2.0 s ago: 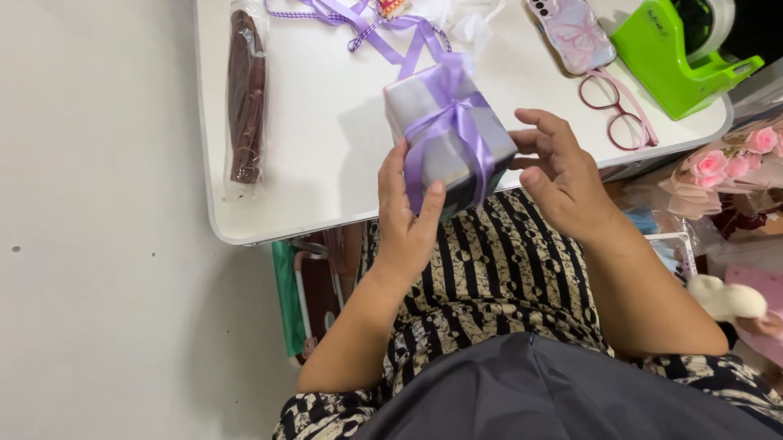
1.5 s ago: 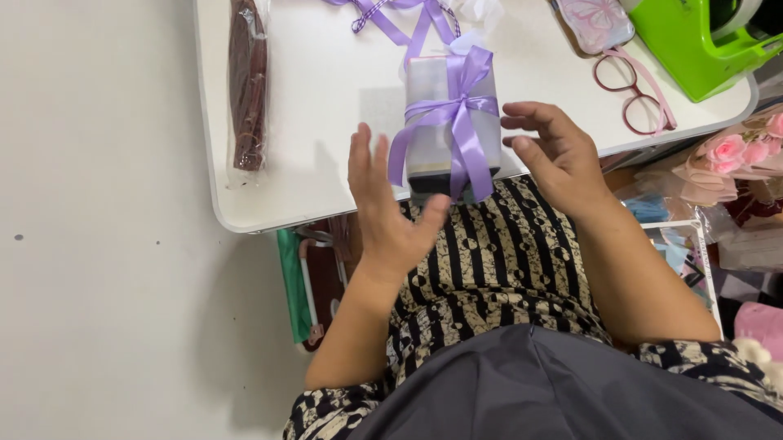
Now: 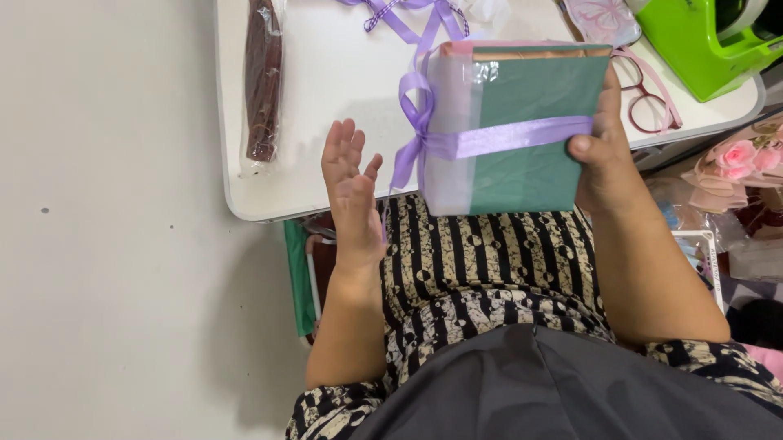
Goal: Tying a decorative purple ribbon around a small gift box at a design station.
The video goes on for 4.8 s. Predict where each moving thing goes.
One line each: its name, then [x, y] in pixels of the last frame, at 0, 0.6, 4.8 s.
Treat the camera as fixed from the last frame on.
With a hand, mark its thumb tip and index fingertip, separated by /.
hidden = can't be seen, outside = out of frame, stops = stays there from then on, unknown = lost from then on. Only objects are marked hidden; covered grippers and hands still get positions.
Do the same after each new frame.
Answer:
green and pink wrapped gift box: [511, 128] [550, 96] [385, 90]
long purple satin ribbon: [410, 22] [410, 22] [499, 206]
left hand: [362, 176]/[338, 126] [423, 202]/[387, 140] [438, 231]/[449, 184]
right hand: [574, 143]/[584, 53] [609, 132]/outside [758, 103]/[756, 122]

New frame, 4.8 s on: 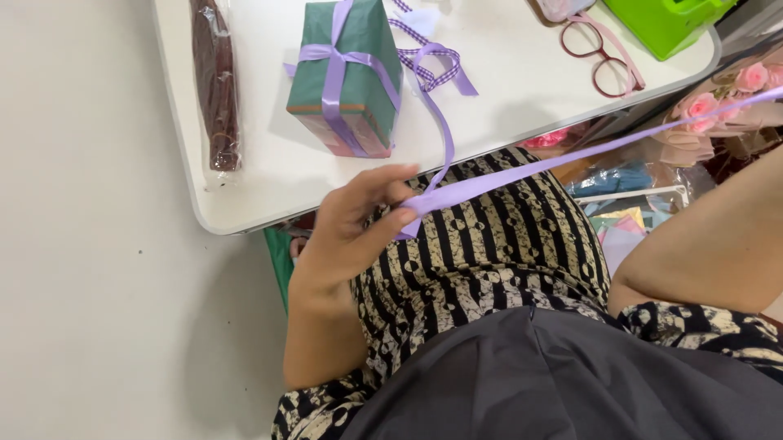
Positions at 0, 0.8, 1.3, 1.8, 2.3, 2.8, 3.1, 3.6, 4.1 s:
green and pink wrapped gift box: [347, 79] [347, 79] [347, 79] [347, 79] [347, 79] [347, 79] [347, 79] [374, 74] [407, 70]
long purple satin ribbon: [471, 187] [404, 241] [337, 294] [432, 244] [430, 224] [405, 169] [385, 149] [393, 140] [435, 149]
purple gingham ribbon: [428, 64] [423, 56] [383, 10] [383, 10] [383, 10] [383, 10] [383, 10] [383, 10] hidden
right hand: [714, 52]/[713, 72] [430, 29]/[439, 34] [417, 89]/[391, 67] [455, 232]/[457, 228] [503, 212]/[476, 197] [489, 133]/[481, 122] [472, 111]/[466, 102] [421, 87]/[426, 82] [488, 72]/[485, 71]

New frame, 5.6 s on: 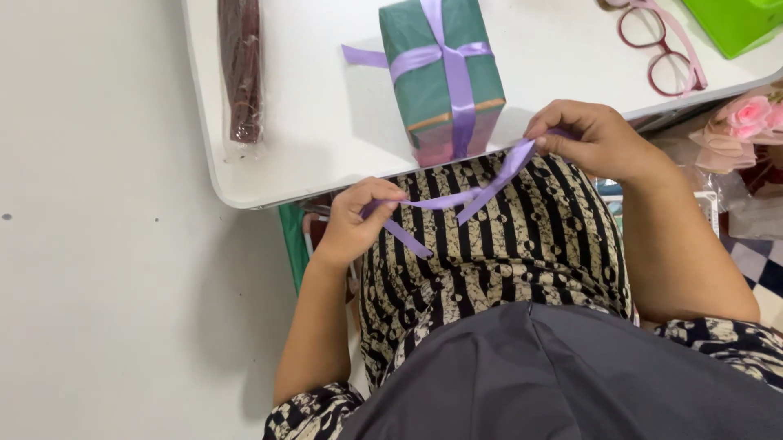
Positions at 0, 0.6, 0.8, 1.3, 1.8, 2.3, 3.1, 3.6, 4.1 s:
green and pink wrapped gift box: [442, 78] [442, 78] [442, 78] [442, 78] [452, 72] [454, 52] [454, 52] [480, 6] [499, 64]
long purple satin ribbon: [455, 199] [443, 166] [444, 162] [447, 164] [449, 124] [453, 117] [432, 104] [397, 132] [392, 196]
left hand: [395, 200]/[402, 197] [352, 187]/[371, 180] [353, 183]/[375, 175] [364, 162]/[388, 122] [388, 121]/[411, 73] [348, 135]/[361, 129] [364, 61]/outside outside [437, 59]/[490, 63]
right hand: [539, 143]/[530, 136] [529, 147]/[523, 147] [535, 133]/[523, 141] [517, 129]/[493, 109] [509, 103]/[491, 94] [568, 75]/[555, 73] [507, 20]/[509, 10] unknown

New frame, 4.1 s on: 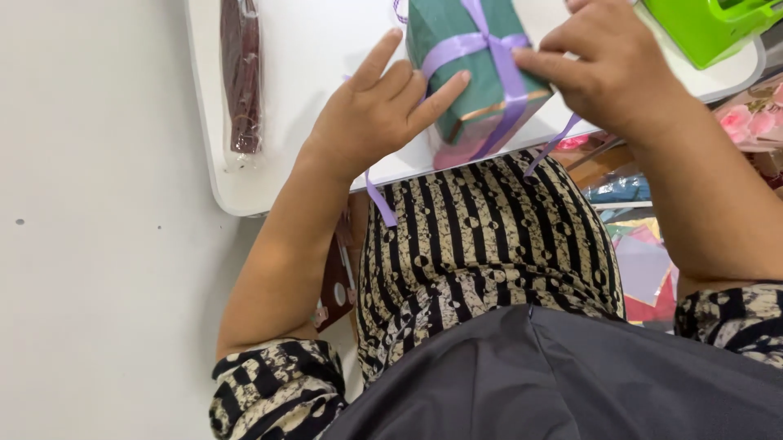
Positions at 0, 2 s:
green and pink wrapped gift box: [477, 76] [431, 95]

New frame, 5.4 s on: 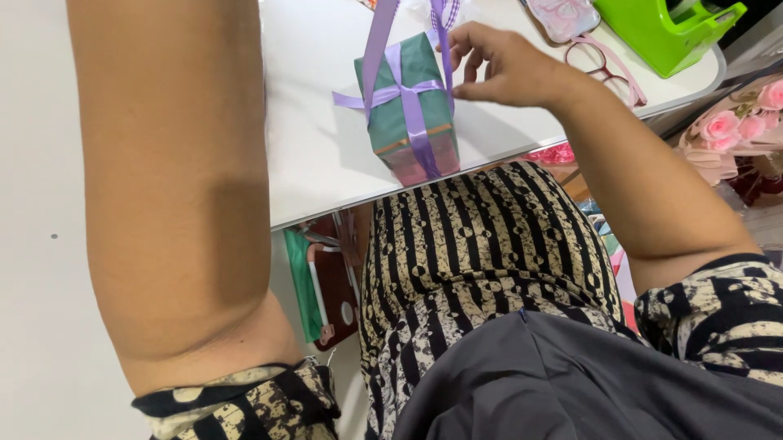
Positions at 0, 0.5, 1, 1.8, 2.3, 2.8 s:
long purple satin ribbon: [369, 48] [367, 50] [364, 50] [372, 43] [397, 53] [396, 32]
right hand: [457, 96]/[446, 62] [455, 131]/[447, 110] [447, 108]/[448, 104] [459, 26]/[450, 26] [406, 86]/[388, 39] [414, 20]/[432, 48]

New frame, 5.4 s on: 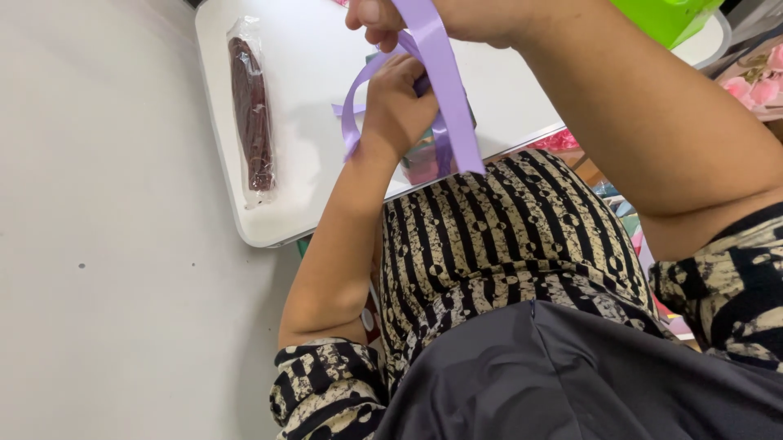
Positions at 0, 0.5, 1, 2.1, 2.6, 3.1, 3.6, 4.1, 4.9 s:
long purple satin ribbon: [426, 49] [425, 65] [423, 81] [415, 81] [413, 85] [420, 85] [409, 82] [404, 79] [411, 77]
left hand: [442, 83]/[421, 98] [440, 80]/[449, 78] [432, 80]/[439, 68] [417, 72]/[412, 43] [429, 80]/[408, 30] [421, 91]/[408, 40] [416, 92]/[404, 60] [394, 81]/[374, 50] [417, 91]/[413, 93]

